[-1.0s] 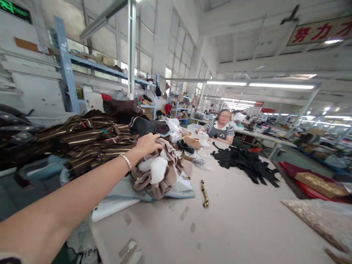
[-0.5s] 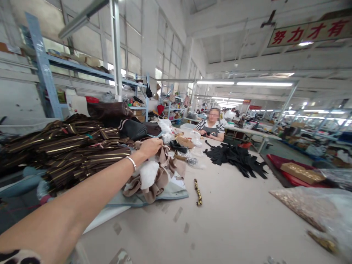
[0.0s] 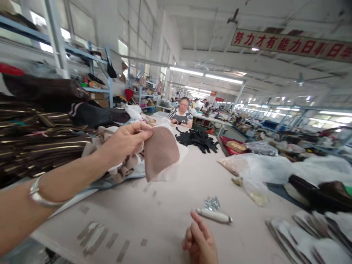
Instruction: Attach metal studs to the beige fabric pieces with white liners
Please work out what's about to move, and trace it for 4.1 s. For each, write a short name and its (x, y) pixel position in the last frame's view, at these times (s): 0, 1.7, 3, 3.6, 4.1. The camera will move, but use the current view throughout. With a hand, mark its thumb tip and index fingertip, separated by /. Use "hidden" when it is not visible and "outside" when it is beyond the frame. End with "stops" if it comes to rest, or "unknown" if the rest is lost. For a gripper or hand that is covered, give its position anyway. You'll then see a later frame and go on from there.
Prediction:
beige fabric piece with white liner: (164, 153) (179, 256) outside outside outside
left hand: (153, 133)/(151, 134) (163, 209)/(155, 215) (152, 259)/outside outside/(196, 262) outside
right hand: (195, 224)/(188, 216) (224, 236)/(226, 231) outside outside outside

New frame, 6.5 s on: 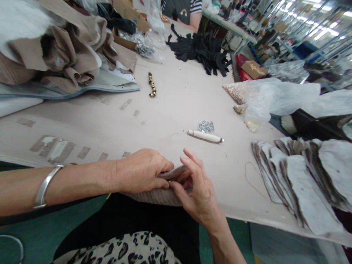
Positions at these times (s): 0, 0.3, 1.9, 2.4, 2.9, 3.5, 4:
beige fabric piece with white liner: (162, 191) (166, 194) hidden hidden (169, 162) (162, 164) (164, 163)
brass stud: (170, 183) hidden hidden hidden (164, 169) stops
small silver washer: hidden hidden hidden (203, 120) (199, 124) (163, 164) (163, 167)
left hand: (166, 184)/(159, 182) (160, 177)/(154, 187) unknown
right hand: (177, 181)/(178, 160) (180, 186)/(171, 183) (217, 134)/(214, 130) (207, 122)/(201, 116) (197, 128)/(197, 121) (168, 170)/(157, 159) (168, 168)/(156, 161)

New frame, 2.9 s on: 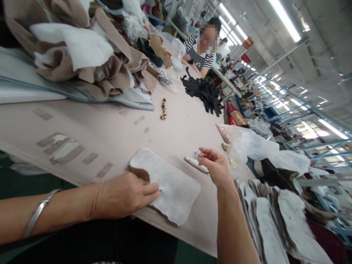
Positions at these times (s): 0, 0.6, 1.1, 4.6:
white-handled hand tool: (196, 164) (196, 164) (196, 164) (170, 177)
small silver washer: (199, 155) (160, 186) (160, 188) hidden
right hand: (197, 159)/(197, 151) (164, 192)/(156, 178) (164, 190)/(155, 180) (150, 165)/(154, 192)

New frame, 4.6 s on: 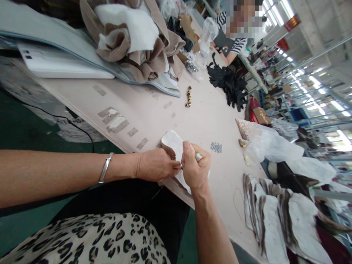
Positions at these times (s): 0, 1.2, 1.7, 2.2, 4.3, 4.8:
beige fabric piece with white liner: hidden (261, 203) (319, 261) (279, 211) hidden hidden
beige fabric piece with white liner: hidden hidden hidden hidden (129, 36) (126, 20)
white-handled hand tool: (196, 158) (211, 167) stops
small bunch of brass studs: hidden hidden hidden (183, 155) (107, 50) outside
right hand: (186, 143)/(185, 166) (190, 160)/(188, 152) outside/(344, 257) (264, 204)/(263, 205) unknown

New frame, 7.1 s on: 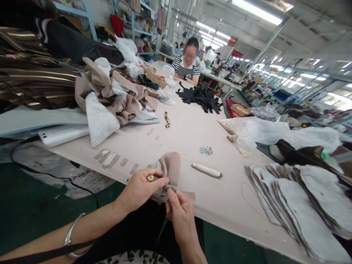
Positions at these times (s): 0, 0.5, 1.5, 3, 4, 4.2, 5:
beige fabric piece with white liner: (169, 175) (176, 185) (171, 203) (166, 181) (166, 184) (167, 185) (177, 193)
small bunch of brass studs: (151, 177) (147, 174) (137, 166) hidden (166, 163) (166, 166) hidden
left hand: (169, 179)/(165, 182) (168, 197)/(170, 202) (149, 189)/(145, 188) (171, 174)/(170, 175) (170, 176)/(169, 179) (171, 181)/(169, 180) (166, 184)/(162, 192)
right hand: (169, 187)/(167, 208) (180, 201)/(182, 171) (228, 199)/(223, 195) (178, 177)/(178, 180) (175, 180)/(174, 180) (175, 179)/(174, 181) (176, 195)/(173, 194)

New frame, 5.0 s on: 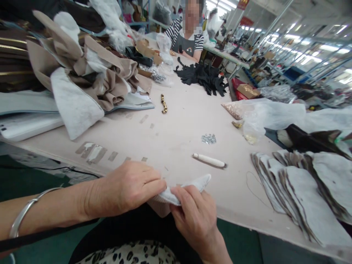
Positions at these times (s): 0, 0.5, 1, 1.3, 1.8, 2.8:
beige fabric piece with white liner: (175, 194) (190, 154) (167, 167) (166, 167) (166, 167) hidden
small silver washer: hidden hidden hidden hidden (204, 139) (190, 146)
left hand: (161, 186)/(157, 193) (175, 145)/(186, 148) (157, 176)/(167, 178) (160, 183)/(168, 178) (162, 185)/(170, 177) unknown
right hand: (174, 197)/(171, 195) (194, 151)/(190, 146) (185, 189)/(181, 185) (211, 147)/(207, 141) (204, 142)/(200, 137) (189, 149)/(186, 142)

